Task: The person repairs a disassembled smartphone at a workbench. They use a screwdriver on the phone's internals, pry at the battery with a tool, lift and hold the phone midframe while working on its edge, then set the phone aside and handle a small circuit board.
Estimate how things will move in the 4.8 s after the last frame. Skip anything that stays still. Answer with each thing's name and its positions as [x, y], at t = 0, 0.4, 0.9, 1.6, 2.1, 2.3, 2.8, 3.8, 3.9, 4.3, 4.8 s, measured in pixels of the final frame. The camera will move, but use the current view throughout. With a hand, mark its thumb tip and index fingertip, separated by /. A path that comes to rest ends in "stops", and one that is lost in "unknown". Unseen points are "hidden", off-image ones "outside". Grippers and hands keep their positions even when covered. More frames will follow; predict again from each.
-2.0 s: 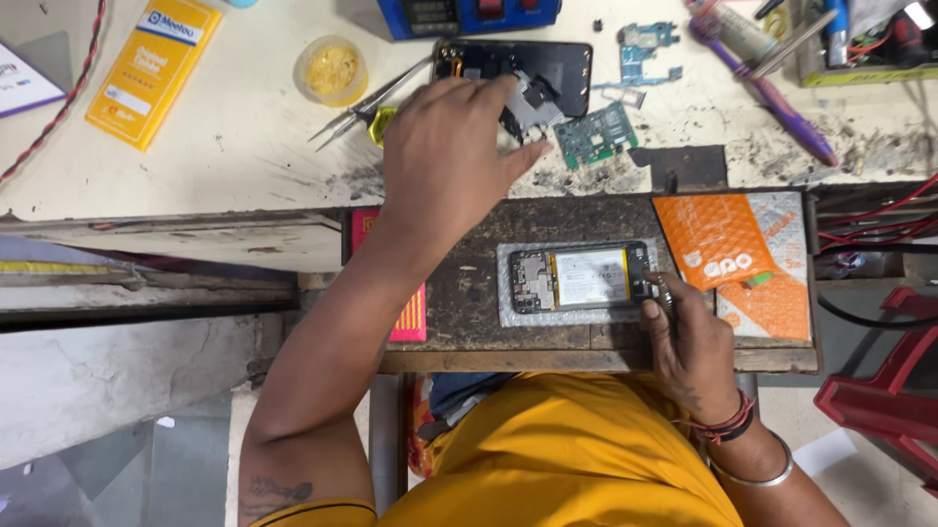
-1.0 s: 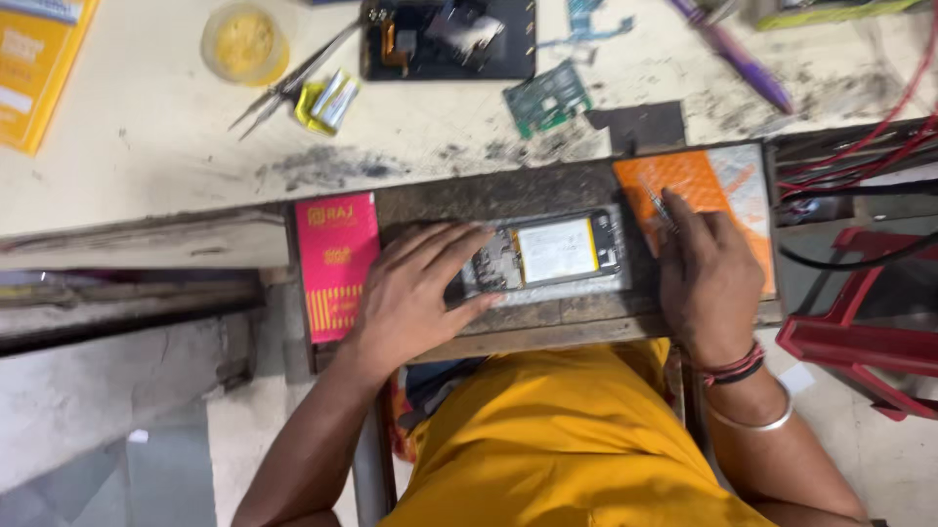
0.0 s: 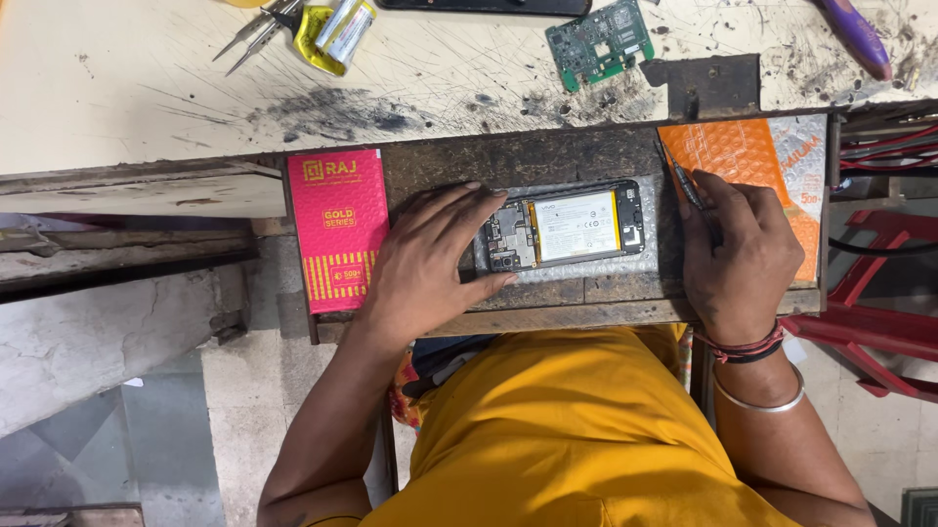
thin metal precision screwdriver: [686, 187] [704, 181] [701, 182] [684, 220] [646, 206] [640, 203] [643, 199] [645, 190] [646, 186] [638, 181] [648, 195]
left hand: [511, 281]/[496, 194] [511, 275]/[497, 196] [493, 241]/[493, 195] [509, 280]/[498, 192] [510, 277]/[497, 195] stops
right hand: [687, 208]/[700, 184] [703, 198]/[718, 183] [703, 197]/[716, 179] [706, 234]/[699, 212] [689, 237]/[677, 224] [681, 225]/[678, 215] [681, 222]/[668, 202] [687, 206]/[678, 190] [686, 209]/[677, 196] [676, 213]/[660, 195] [690, 207]/[685, 195]

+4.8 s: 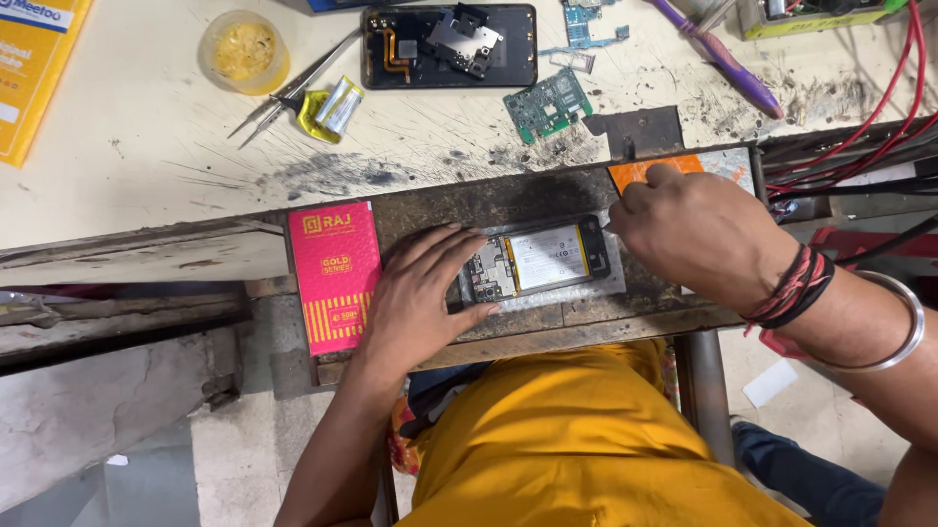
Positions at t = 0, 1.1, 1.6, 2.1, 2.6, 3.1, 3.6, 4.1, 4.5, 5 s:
thin metal precision screwdriver: [611, 227] [609, 220] [610, 222] [610, 227] [627, 226] [594, 252] [626, 235] [608, 231] [588, 225] [583, 224]
left hand: [493, 309]/[478, 235] [493, 307]/[478, 233] [493, 310]/[479, 233] [489, 311]/[477, 237] [493, 312]/[479, 238] [535, 271]/[533, 247] [505, 265]/[523, 257] [504, 271]/[523, 263] [500, 270]/[518, 260] [497, 265]/[516, 257]
right hand: [649, 235]/[643, 225] [639, 232]/[627, 212] [638, 237]/[626, 222] [649, 241]/[637, 229] [676, 235]/[632, 217] [593, 263]/[593, 243] [652, 242]/[646, 229] [644, 254]/[620, 243] [620, 252]/[619, 241] [613, 241]/[617, 232]

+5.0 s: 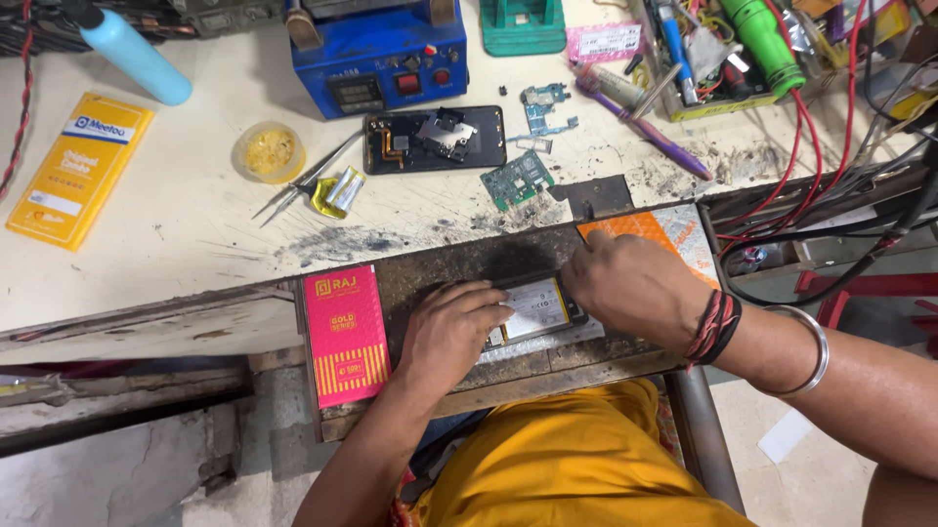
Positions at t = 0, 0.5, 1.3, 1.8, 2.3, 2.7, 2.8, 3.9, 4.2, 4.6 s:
thin metal precision screwdriver: [563, 278] [566, 271] [572, 270] [568, 276] [578, 279] [584, 273] [586, 280] [609, 282] stops
left hand: [490, 321]/[506, 313] [490, 320]/[505, 310] [493, 320]/[510, 310] [489, 324]/[507, 313] [491, 325]/[507, 315] [503, 314]/[511, 305] [506, 312]/[511, 302] [433, 202]/[447, 186] [413, 153]/[430, 130] [413, 173]/[434, 146]
right hand: [591, 292]/[594, 284] [589, 289]/[593, 278] [589, 290]/[588, 276] [601, 293]/[590, 278] [607, 286]/[592, 273] [626, 283]/[591, 271] [620, 283]/[590, 273] [606, 288]/[617, 277] stops

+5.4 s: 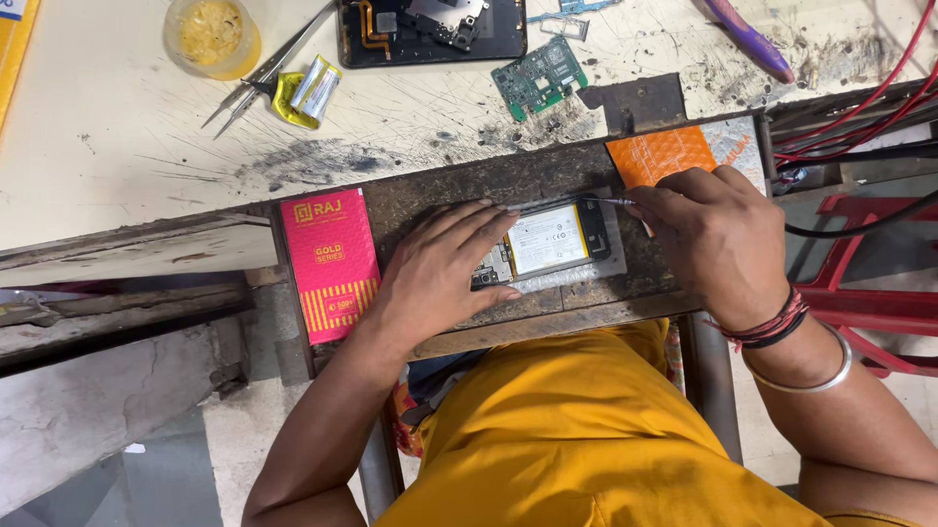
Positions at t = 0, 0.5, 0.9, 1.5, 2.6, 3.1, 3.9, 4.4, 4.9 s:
thin metal precision screwdriver: [621, 202] [609, 197] [586, 198] [584, 190] [583, 201] [585, 206] [602, 211] [581, 233] [631, 208]
left hand: [516, 299]/[508, 210] [518, 297]/[512, 212] [515, 293]/[510, 214] [511, 291]/[509, 212] [507, 291]/[511, 216] [509, 298]/[512, 220] [521, 281]/[515, 215] [515, 253]/[514, 242] [517, 267]/[521, 256]
right hand: [646, 213]/[636, 198] [647, 214]/[629, 207] [619, 209]/[623, 203] [608, 204]/[615, 194] [619, 223]/[610, 205] [632, 220]/[607, 203] [644, 218]/[613, 205] [584, 246]/[581, 225] [650, 213]/[654, 205]

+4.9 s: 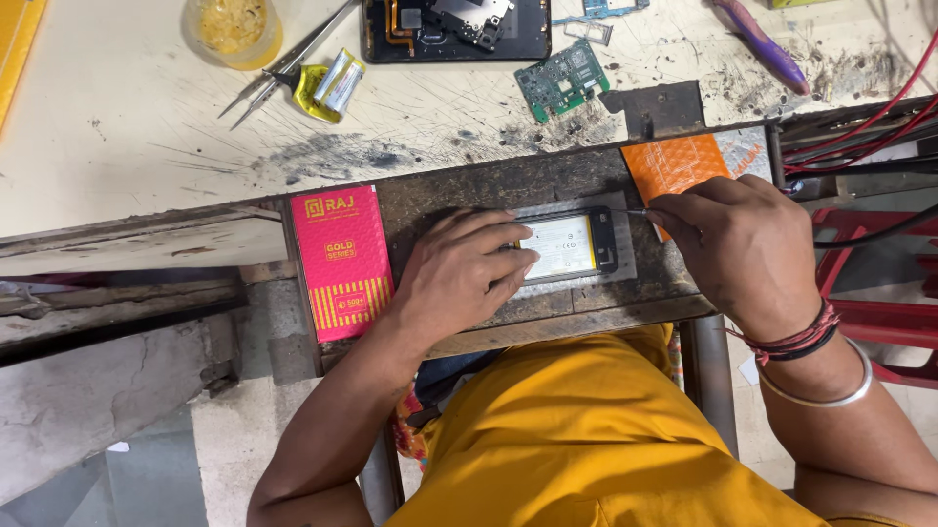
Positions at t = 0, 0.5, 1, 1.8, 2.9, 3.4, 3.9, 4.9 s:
thin metal precision screwdriver: [640, 214] [608, 212] [609, 206] [612, 201] [628, 204] [634, 207] [643, 207] [636, 221]
left hand: [525, 269]/[529, 259] [519, 273]/[526, 262] [522, 268]/[528, 258] [523, 266]/[529, 256] [520, 271]/[526, 261] [520, 262]/[528, 250] [520, 262]/[524, 250] [522, 243]/[527, 230]
right hand: [659, 218]/[663, 211] [650, 234]/[646, 227] [642, 222]/[640, 213] [651, 221]/[636, 208] [661, 212]/[646, 195] [682, 214]/[651, 201] [668, 216]/[655, 199] [645, 233]/[637, 210]

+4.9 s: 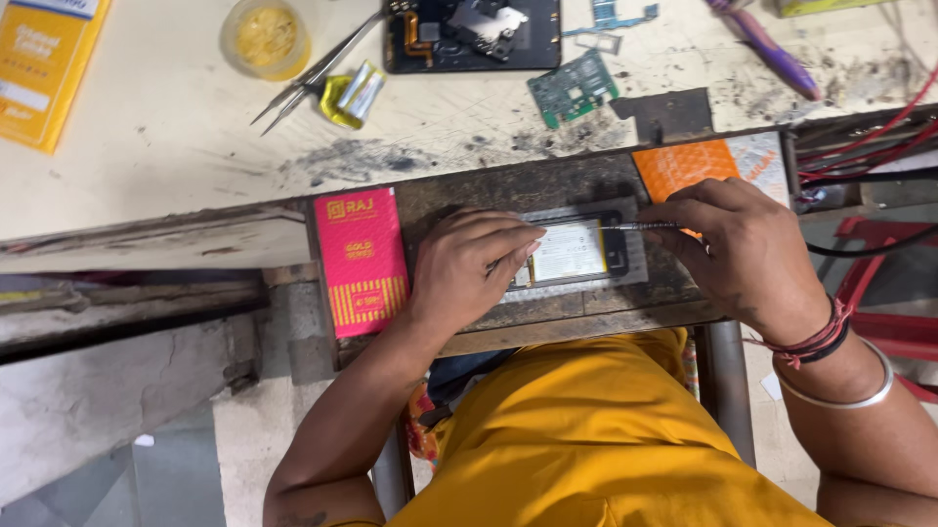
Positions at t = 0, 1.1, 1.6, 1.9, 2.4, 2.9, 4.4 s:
thin metal precision screwdriver: [648, 225] [617, 230] [646, 225] [646, 226] [646, 225] [659, 245] [631, 220]
left hand: [535, 247]/[539, 234] [535, 242]/[535, 231] [463, 84]/[460, 86] [440, 53]/[449, 45] [462, 107]/[469, 88] [530, 304]/[534, 225] [529, 294]/[533, 222]
right hand: [656, 238]/[649, 215] [613, 242]/[613, 218] [656, 232]/[662, 216] [650, 234]/[657, 218] [652, 235]/[659, 218] [687, 261]/[675, 240] [659, 255]/[645, 235]

